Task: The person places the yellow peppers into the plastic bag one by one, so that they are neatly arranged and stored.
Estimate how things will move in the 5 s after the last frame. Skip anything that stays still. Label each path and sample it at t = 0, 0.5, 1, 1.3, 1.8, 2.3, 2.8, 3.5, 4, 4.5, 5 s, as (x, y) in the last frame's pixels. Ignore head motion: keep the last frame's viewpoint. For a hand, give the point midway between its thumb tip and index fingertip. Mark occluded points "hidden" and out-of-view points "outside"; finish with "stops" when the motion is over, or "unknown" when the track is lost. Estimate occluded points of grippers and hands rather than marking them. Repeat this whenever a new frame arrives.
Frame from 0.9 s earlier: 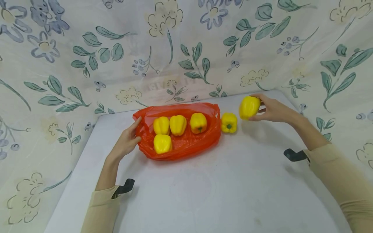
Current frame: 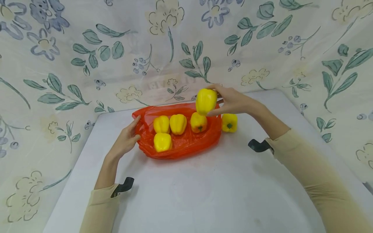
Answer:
yellow bell pepper: (206, 102) (186, 117) (181, 131) (180, 135) (179, 140) stops
right hand: (203, 102) (182, 117) (178, 131) (177, 135) (176, 140) (176, 142) (184, 128) (218, 106) (227, 112) (227, 116) (226, 119)

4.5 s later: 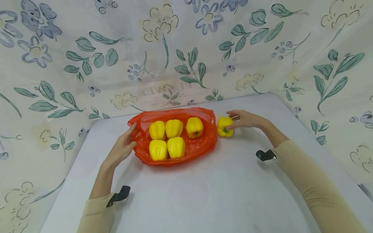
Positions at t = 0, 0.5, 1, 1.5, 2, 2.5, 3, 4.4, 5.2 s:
yellow bell pepper with green stem: (226, 127) (225, 127) (224, 127) (224, 126) (226, 112) (213, 107) (193, 124) (195, 146) (195, 146)
right hand: (223, 121) (222, 124) (221, 123) (220, 123) (223, 108) (209, 104) (189, 122) (192, 144) (209, 126)

